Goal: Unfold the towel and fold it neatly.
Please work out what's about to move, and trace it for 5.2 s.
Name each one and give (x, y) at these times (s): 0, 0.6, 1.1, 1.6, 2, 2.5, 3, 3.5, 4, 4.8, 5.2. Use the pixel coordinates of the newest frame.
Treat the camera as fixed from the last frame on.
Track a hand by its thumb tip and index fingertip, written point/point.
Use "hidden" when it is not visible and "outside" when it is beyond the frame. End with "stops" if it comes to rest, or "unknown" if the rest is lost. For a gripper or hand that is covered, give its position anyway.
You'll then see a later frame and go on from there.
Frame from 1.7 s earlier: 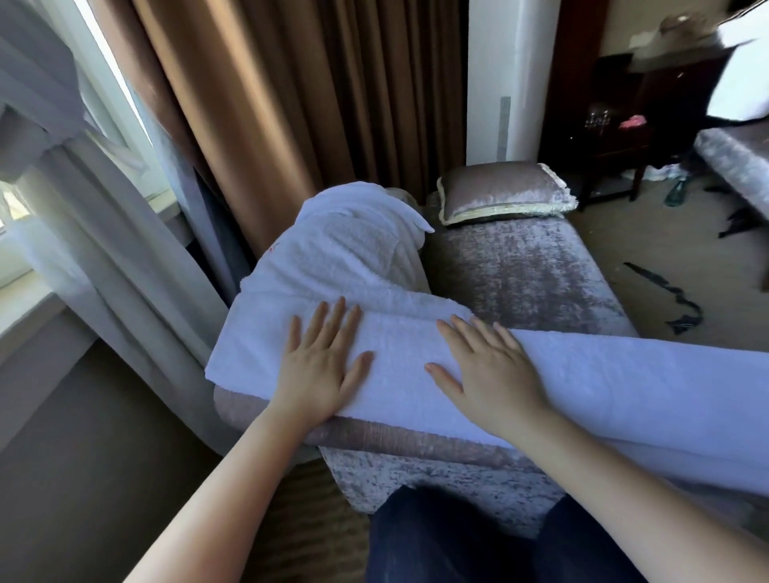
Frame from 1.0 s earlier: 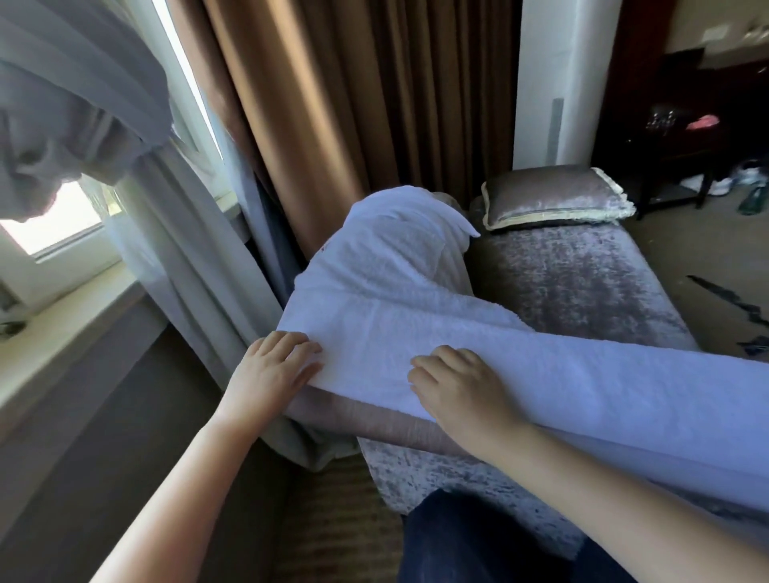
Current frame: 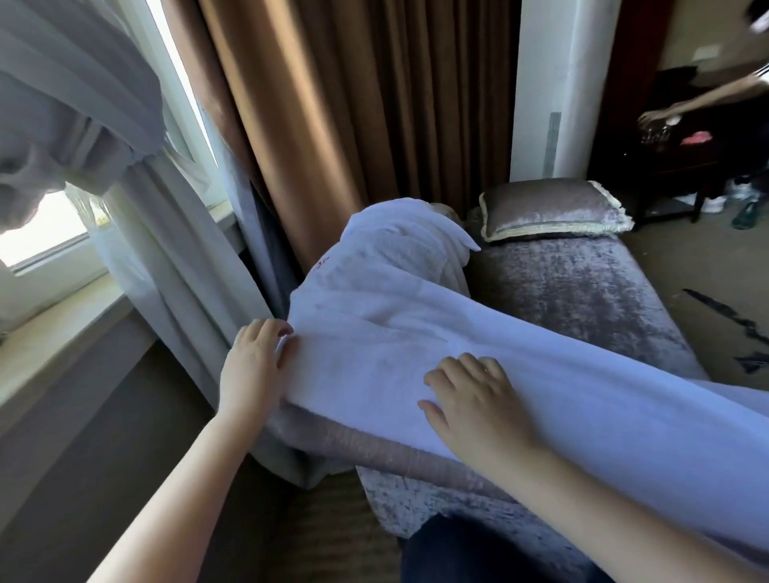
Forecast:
white towel with red flower: (553, 403) (559, 415) (563, 409) (536, 410) (528, 410) (592, 411) (567, 417) (554, 410) (539, 414) (471, 408) (524, 417)
left hand: (292, 337)/(288, 332) (262, 360)/(266, 375) (295, 326)/(293, 344) (337, 340)/(342, 332) (346, 320)/(351, 311) (330, 293)/(337, 284) (257, 394)/(291, 382) (303, 292)/(293, 309) (288, 313)/(283, 350) (691, 408)/(659, 383) (704, 417)/(669, 388)
right hand: (427, 393)/(440, 390) (430, 420)/(444, 431) (410, 403)/(420, 375) (468, 329)/(454, 313) (484, 318)/(481, 319) (474, 375)/(470, 378) (451, 443)/(449, 440) (453, 355)/(461, 356) (410, 389)/(425, 355) outside outside

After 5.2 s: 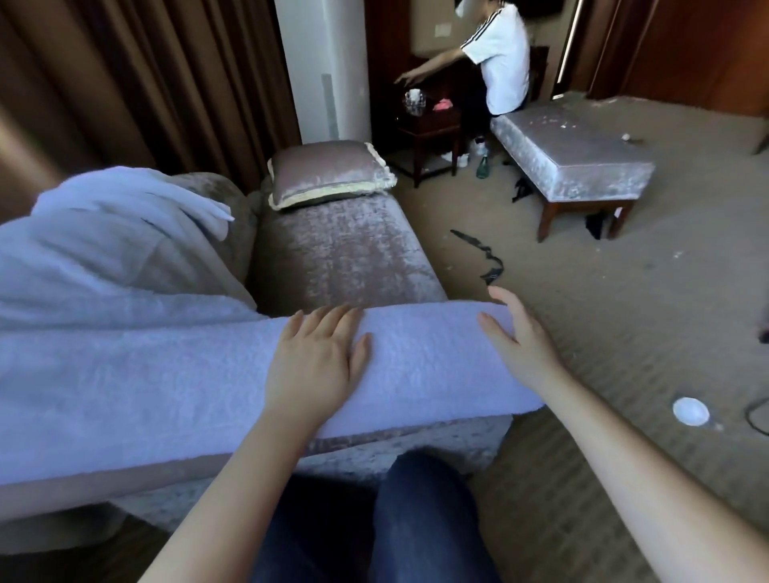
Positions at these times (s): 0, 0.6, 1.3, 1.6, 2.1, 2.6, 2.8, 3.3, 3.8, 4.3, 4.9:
white towel with red flower: (222, 385) (248, 386) (140, 393) (131, 402) (149, 400) (173, 374) (179, 375) (255, 366) (212, 377) (215, 379) (236, 376)
left hand: (361, 336)/(350, 317) (361, 334)/(351, 317) (382, 342)/(382, 354) (367, 364)/(354, 382) (353, 352)/(357, 360) (170, 341)/(185, 350) (165, 346)/(179, 349) (229, 345)/(230, 341) (283, 338)/(278, 312) (285, 339)/(274, 312) (86, 387)/(79, 375)
right hand: (481, 313)/(488, 287) (530, 373)/(541, 379) (414, 394)/(419, 343) (380, 414)/(378, 369) (414, 399)/(448, 377) (375, 367)/(375, 342) (384, 373)/(373, 347) (433, 356)/(430, 320) (372, 307)/(378, 266) (417, 266)/(426, 239) (259, 348)/(276, 315)

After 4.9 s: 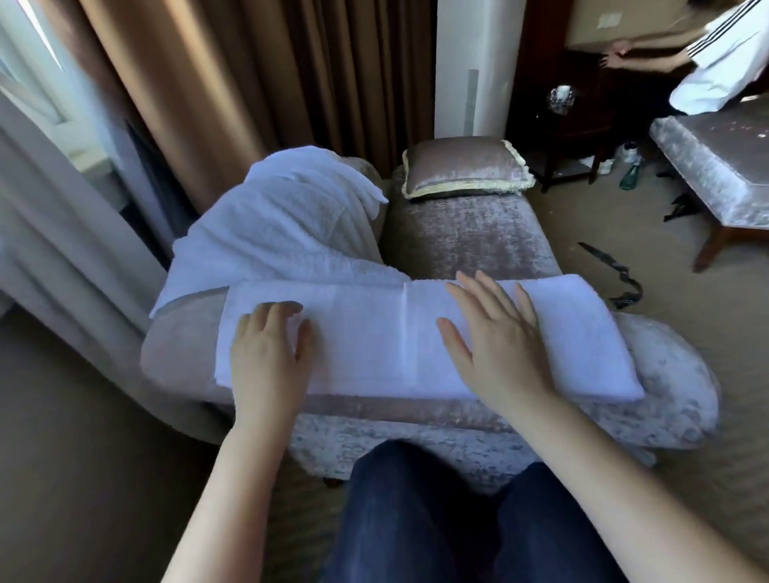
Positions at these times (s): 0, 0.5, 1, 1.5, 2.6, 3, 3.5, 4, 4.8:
white towel with red flower: (415, 339) (417, 341) (421, 340) (517, 337) (519, 342) (524, 341) (512, 337) (513, 339) (521, 337)
left hand: (306, 319)/(296, 310) (233, 335)/(209, 344) (235, 310)/(214, 336) (530, 227)/(501, 232) (519, 329)/(487, 286) (519, 332)/(501, 294) (600, 389)/(593, 374) (594, 397)/(608, 389) (455, 260)/(428, 284)
right hand: (444, 318)/(451, 292) (421, 335)/(423, 310) (424, 320)/(439, 297) (537, 169)/(510, 215) (556, 310)/(572, 272) (605, 272)/(595, 269) (598, 289)/(583, 279) (606, 284)/(590, 279) (571, 261)/(574, 274)

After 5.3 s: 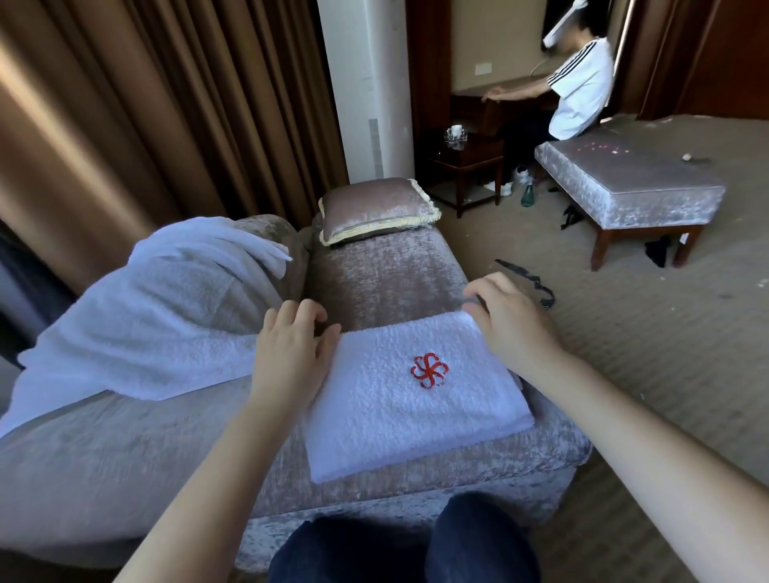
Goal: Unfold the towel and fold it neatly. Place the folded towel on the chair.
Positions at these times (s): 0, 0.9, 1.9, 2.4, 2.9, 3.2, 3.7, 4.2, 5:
white towel with red flower: (411, 391) (406, 393) outside outside hidden hidden hidden hidden hidden
left hand: (335, 324)/(319, 329) (326, 390)/(306, 394) (595, 564)/(559, 522) outside unknown
right hand: (467, 303)/(467, 299) (490, 381)/(510, 409) outside unknown

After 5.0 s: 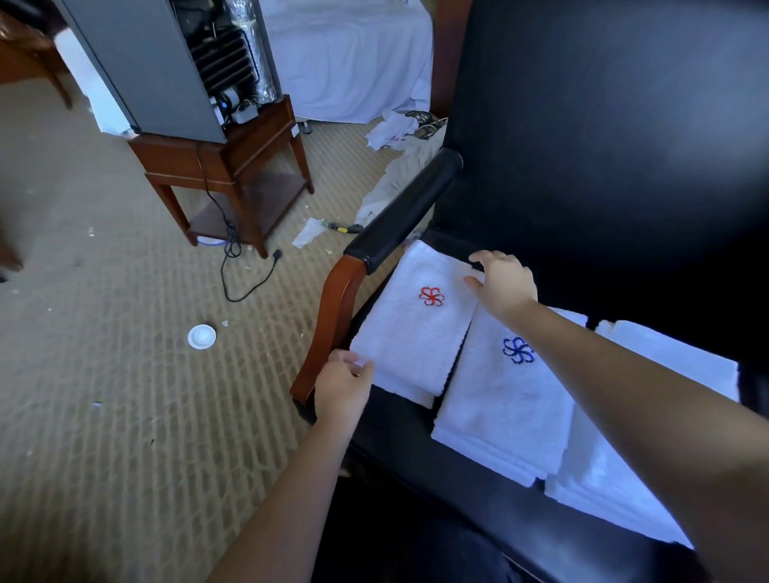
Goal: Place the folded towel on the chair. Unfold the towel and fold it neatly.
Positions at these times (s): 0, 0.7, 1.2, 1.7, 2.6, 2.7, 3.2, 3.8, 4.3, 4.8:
white towel with red flower: (417, 315) (429, 363) (429, 363) (429, 363) hidden hidden hidden hidden hidden hidden
left hand: (370, 360)/(360, 360) (298, 513)/(286, 456) outside outside unknown
right hand: (468, 274)/(475, 255) (512, 441)/(520, 403) outside outside unknown

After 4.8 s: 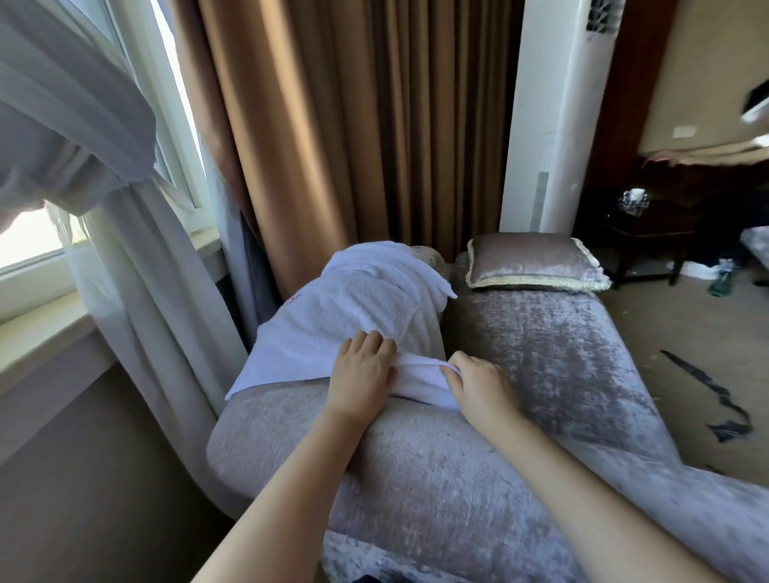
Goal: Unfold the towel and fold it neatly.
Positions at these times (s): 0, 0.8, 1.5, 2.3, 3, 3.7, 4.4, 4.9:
second white towel with red flower: (348, 325) (358, 370) (377, 364) (562, 363) (547, 381) (485, 454) (421, 463) (437, 476)
left hand: (384, 369)/(382, 367) (262, 457)/(283, 431) (223, 424)/(255, 413) (238, 316)/(246, 319) (157, 84)/outside (349, 334)/(342, 291) (590, 470)/(582, 459) (611, 484)/(588, 476)
right hand: (444, 368)/(455, 379) (494, 462)/(498, 448) (601, 417)/(592, 402) outside outside (717, 364)/(677, 358) outside outside

